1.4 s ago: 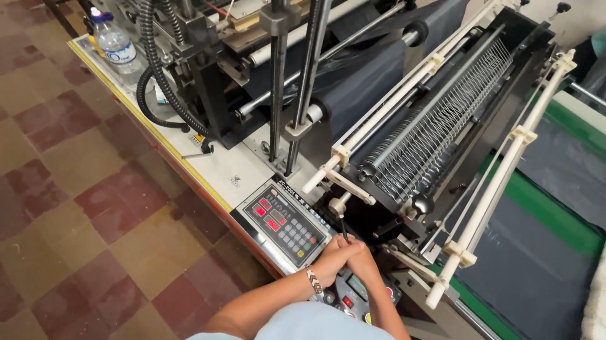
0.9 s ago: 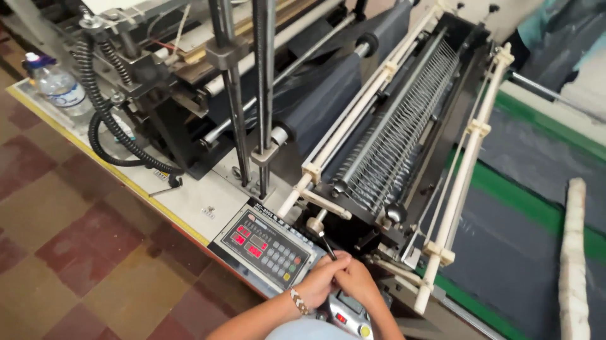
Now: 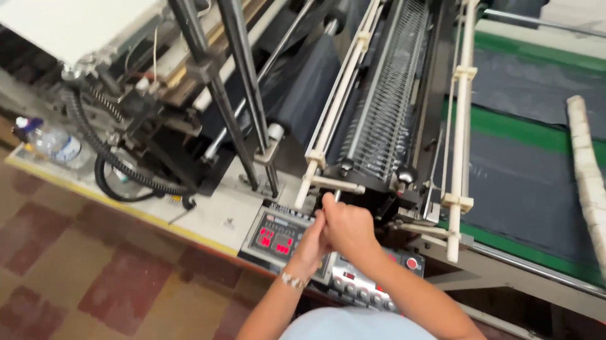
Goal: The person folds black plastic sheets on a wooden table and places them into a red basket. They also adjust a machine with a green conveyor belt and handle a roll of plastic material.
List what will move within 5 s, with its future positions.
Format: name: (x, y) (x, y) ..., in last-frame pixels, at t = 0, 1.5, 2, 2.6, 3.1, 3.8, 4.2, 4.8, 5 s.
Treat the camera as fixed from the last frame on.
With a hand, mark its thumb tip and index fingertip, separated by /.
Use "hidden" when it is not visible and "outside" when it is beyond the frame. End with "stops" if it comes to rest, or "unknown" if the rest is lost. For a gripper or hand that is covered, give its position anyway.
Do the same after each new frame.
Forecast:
red-handled machine lever: (329, 210) (327, 199) stops
left hand: (319, 210)/(333, 224) (333, 215)/(341, 208) (331, 215)/(340, 206) (333, 214)/(340, 205) (333, 217)/(338, 207) stops
right hand: (322, 212)/(330, 212) (319, 218)/(323, 219) (313, 212)/(319, 214) (315, 212)/(320, 213) (315, 214)/(318, 217) stops

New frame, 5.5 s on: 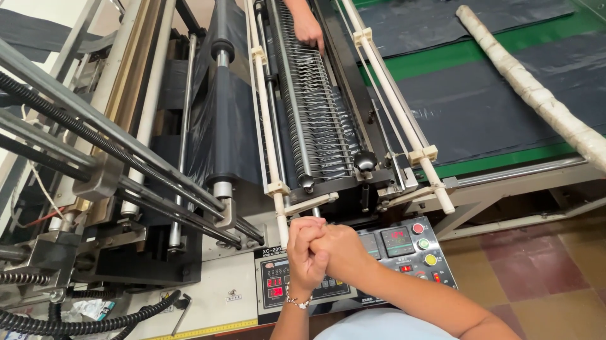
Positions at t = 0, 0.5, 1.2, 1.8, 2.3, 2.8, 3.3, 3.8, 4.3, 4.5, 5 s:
tape-wrapped white stick: (526, 85) (526, 85) (526, 85) (526, 85) (526, 85) (526, 85) (526, 85) (526, 85) (526, 85) (526, 85) (593, 25)
red-handled machine lever: (308, 229) (308, 227) (309, 230) (314, 240) (319, 235) (323, 232) (323, 232) (323, 232) hidden hidden hidden
thin dark metal tool: hidden hidden hidden hidden hidden (578, 320) outside (601, 312) outside hidden hidden
left hand: (323, 250)/(323, 234) (324, 250)/(323, 234) (326, 248)/(326, 229) (327, 234)/(332, 240) (364, 254)/(337, 244) outside/(605, 311) outside outside (575, 155)/(566, 152) (546, 151)/(533, 138) (543, 151)/(525, 145)
right hand: (311, 246)/(316, 250) (313, 245)/(317, 250) (313, 250)/(320, 250) (408, 285)/(403, 279) (458, 308)/(452, 304) (565, 336)/(556, 331) outside/(586, 339) (591, 339)/(583, 332) outside (592, 130)/(601, 112) outside

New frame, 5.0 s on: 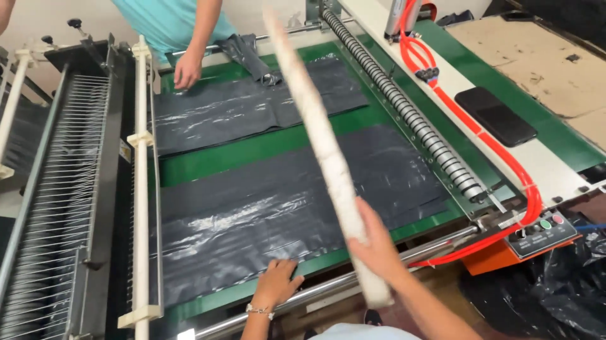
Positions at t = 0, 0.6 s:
tape-wrapped white stick: (325, 151) (501, 62)
right hand: (352, 238)/(359, 200) (519, 115)/(530, 72)

